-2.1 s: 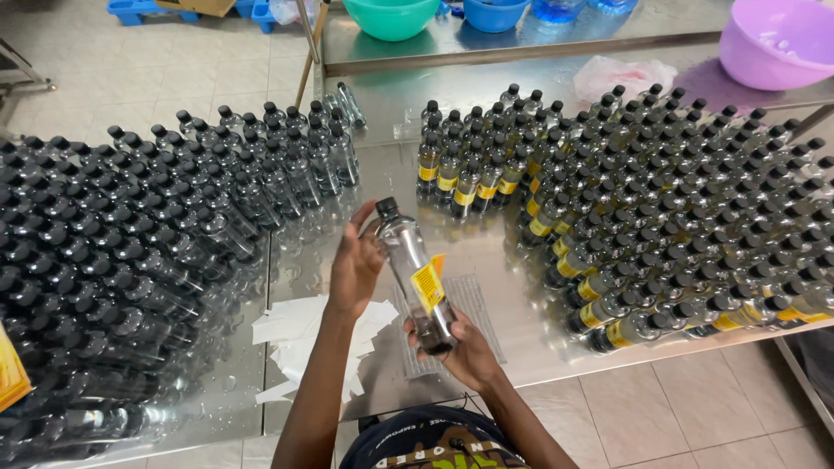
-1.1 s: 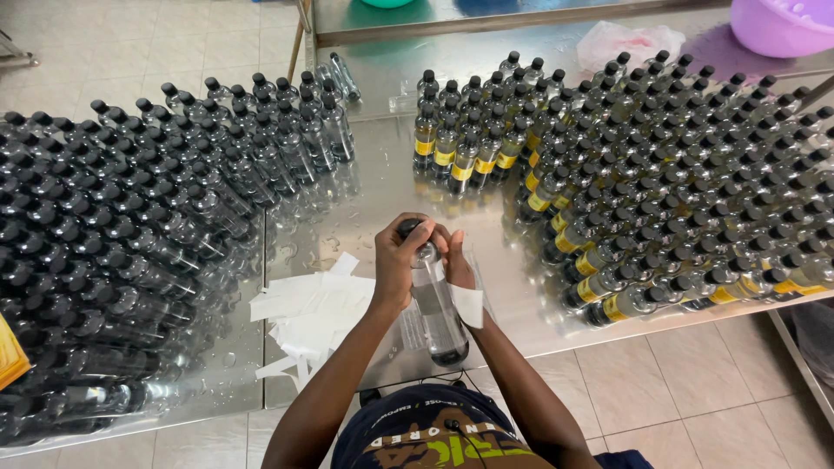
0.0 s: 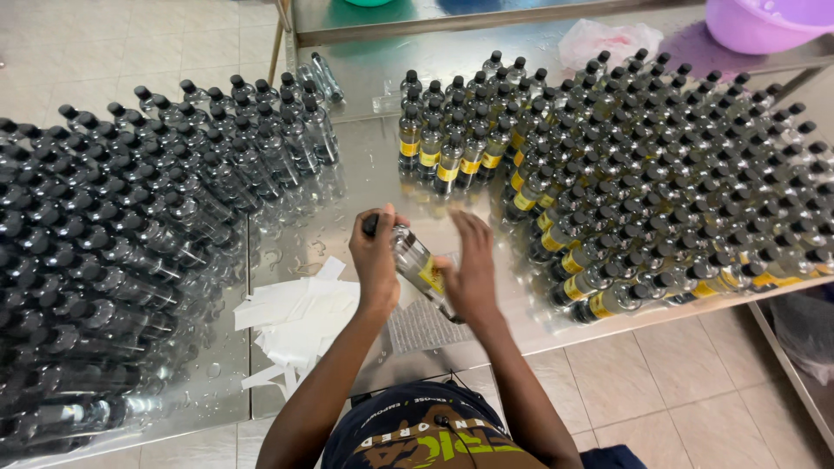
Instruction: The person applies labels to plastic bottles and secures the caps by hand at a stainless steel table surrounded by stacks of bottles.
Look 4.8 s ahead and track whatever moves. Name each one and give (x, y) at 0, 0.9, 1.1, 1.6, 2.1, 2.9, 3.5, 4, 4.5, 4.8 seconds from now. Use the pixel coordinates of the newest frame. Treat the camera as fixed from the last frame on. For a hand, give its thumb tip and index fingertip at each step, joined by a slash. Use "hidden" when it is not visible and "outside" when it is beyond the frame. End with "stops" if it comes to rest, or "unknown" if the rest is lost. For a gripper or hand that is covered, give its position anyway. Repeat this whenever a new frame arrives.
clear plastic bottle with black cap: (414, 264) (401, 272) (399, 266) (396, 268) (400, 265) (479, 285) (498, 193) (506, 172) stops
left hand: (389, 205)/(389, 218) (374, 241)/(388, 243) (366, 239)/(382, 239) (362, 236)/(381, 235) (356, 236)/(373, 229) (473, 316)/(452, 273) (338, 352)/(328, 339) (250, 423)/(239, 412) outside outside
right hand: (434, 268)/(451, 214) (412, 327)/(403, 321) (405, 323)/(412, 304) (397, 328)/(424, 274) (404, 320)/(431, 269) (452, 318)/(469, 294) (483, 230)/(512, 209) (471, 203)/(469, 200) (418, 270)/(415, 265) (264, 332)/(256, 327)

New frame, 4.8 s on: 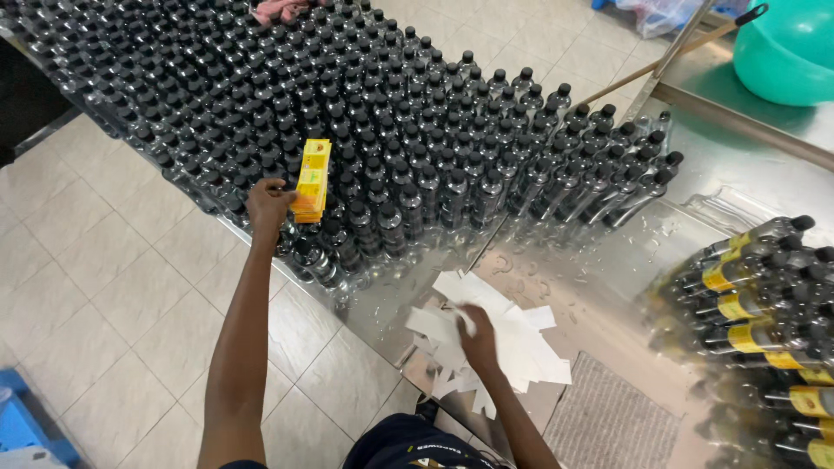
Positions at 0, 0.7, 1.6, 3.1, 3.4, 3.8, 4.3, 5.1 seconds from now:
clear plastic bottle with black cap: hidden (413, 232) (690, 464) outside stops
yellow bottle label: (311, 177) (296, 170) (596, 362) (674, 440) (670, 447) (670, 467) (637, 462) outside
left hand: (296, 192)/(284, 185) (283, 190)/(279, 194) (563, 378)/(558, 357) (656, 421)/(658, 424) (658, 430)/(660, 434) (653, 427)/(652, 428) (662, 431)/(656, 423) (686, 461)/(691, 458)
right hand: (460, 316)/(457, 307) (400, 258)/(420, 249) (615, 408)/(646, 419) (661, 449)/(696, 429) (661, 453)/(681, 427) (686, 462)/(703, 436) (679, 451)/(665, 443) outside/(690, 468)

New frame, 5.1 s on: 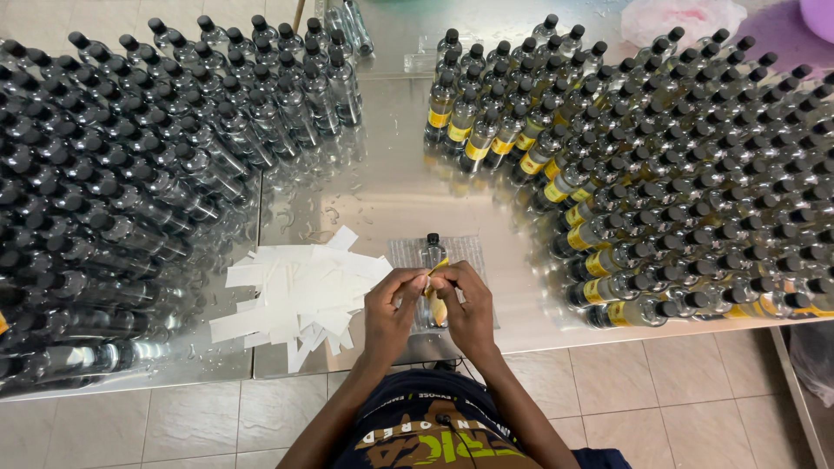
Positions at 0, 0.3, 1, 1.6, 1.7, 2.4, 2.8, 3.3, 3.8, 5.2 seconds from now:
yellow bottle label: (437, 289) (432, 262) (441, 303) (439, 276) (434, 279) (406, 290) (184, 348) (299, 296) (392, 288) (440, 279)
white label backing strip: hidden hidden hidden hidden hidden (409, 283) (322, 272) (344, 276) hidden hidden
left hand: (422, 278)/(429, 272) (397, 273)/(407, 270) (430, 280)/(425, 263) (412, 268)/(417, 263) (423, 274)/(428, 267) (393, 282)/(397, 271) (176, 345)/(172, 335) (280, 286)/(268, 274) (393, 279)/(386, 251) (428, 280)/(419, 285)
right hand: (433, 275)/(429, 280) (472, 262)/(462, 265) (446, 267)/(444, 268) (455, 306)/(451, 275) (436, 298)/(439, 261) (413, 262)/(401, 260) (355, 245)/(348, 248) (309, 296)/(307, 276) (389, 282)/(390, 255) (441, 280)/(449, 284)

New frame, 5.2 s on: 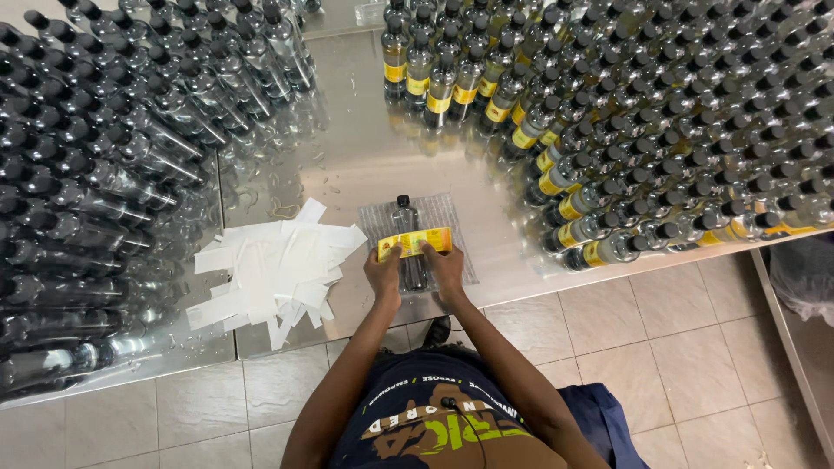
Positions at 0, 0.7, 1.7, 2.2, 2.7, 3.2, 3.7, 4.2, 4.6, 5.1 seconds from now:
clear plastic bottle with black cap: (410, 248) (410, 248) (410, 248) (410, 248) (409, 246) (384, 256) (385, 280) (405, 275) (401, 269) (402, 266)
yellow bottle label: (416, 242) (412, 241) (409, 242) (410, 243) (409, 243) (395, 251) (411, 270) (424, 274) (415, 271) (415, 269)
left hand: (404, 244)/(396, 250) (405, 241)/(394, 246) (408, 238)/(392, 242) (412, 246)/(390, 246) (395, 251)/(397, 253) (340, 202)/(355, 184) (362, 189)/(370, 153) (393, 191)/(399, 160) (381, 189)/(381, 159) (384, 193)/(383, 160)
right hand: (415, 242)/(424, 246) (414, 240)/(423, 243) (412, 240)/(422, 243) (410, 246)/(424, 245) (396, 275)/(420, 264) (408, 300)/(393, 282) (455, 214)/(430, 226) (392, 181)/(375, 181) (402, 171)/(367, 183) (429, 212)/(398, 168)

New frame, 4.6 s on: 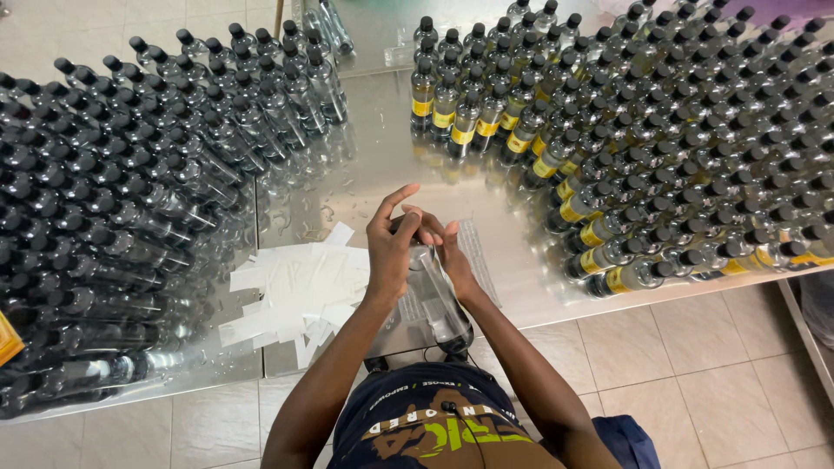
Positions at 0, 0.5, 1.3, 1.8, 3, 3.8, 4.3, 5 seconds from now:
clear plastic bottle with black cap: (434, 289) (436, 286) (432, 280) (427, 268) (419, 258) (402, 248) stops
yellow bottle label: (446, 292) (448, 290) (440, 291) (429, 278) (402, 273) (410, 256) stops
left hand: (416, 214)/(416, 187) (419, 218)/(419, 188) (411, 215)/(410, 189) (406, 212)/(405, 188) (398, 213)/(428, 223) (366, 214)/(395, 210) (365, 215)/(400, 212) (362, 219)/(364, 205)
right hand: (438, 197)/(401, 209) (462, 235)/(431, 195) (447, 249)/(439, 195) (423, 256)/(448, 193) (462, 287)/(411, 302) (403, 300)/(423, 280) (406, 298)/(434, 256) (412, 302)/(439, 257)

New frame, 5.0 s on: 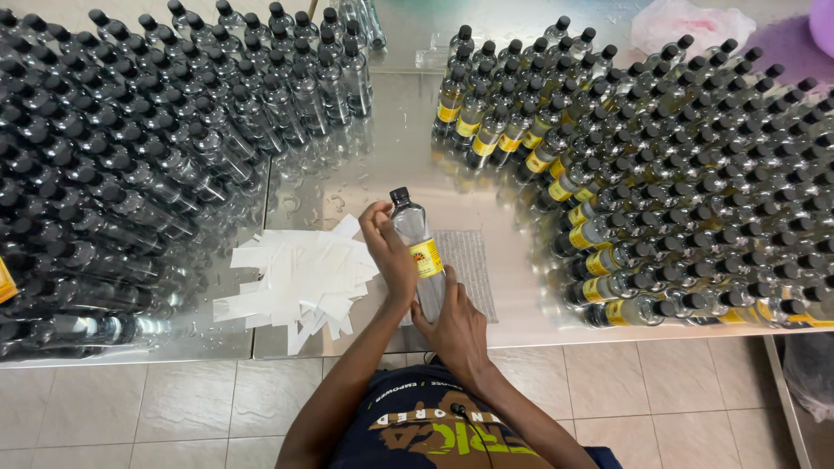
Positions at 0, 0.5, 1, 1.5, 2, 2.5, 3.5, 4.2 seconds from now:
clear plastic bottle with black cap: (420, 254) (472, 245) (509, 187) (520, 163) stops
clear plastic bottle with black cap: hidden hidden hidden hidden (264, 137) (248, 154) (428, 272) (428, 272)
yellow bottle label: (425, 259) (472, 244) (504, 199) (513, 171) stops
yellow bottle label: outside outside outside outside outside outside (401, 254) (440, 250)
left hand: (379, 217)/(383, 203) (355, 266)/(339, 252) (275, 324)/(267, 314) (110, 359)/(90, 354) outside outside (398, 284)/(395, 272) (438, 264)/(430, 248)
right hand: (415, 306)/(448, 265) (457, 284)/(456, 267) (488, 212)/(506, 201) (494, 187)/(533, 177) (253, 196)/(264, 164) (243, 188)/(274, 176) (434, 259)/(440, 259) (444, 268)/(441, 254)

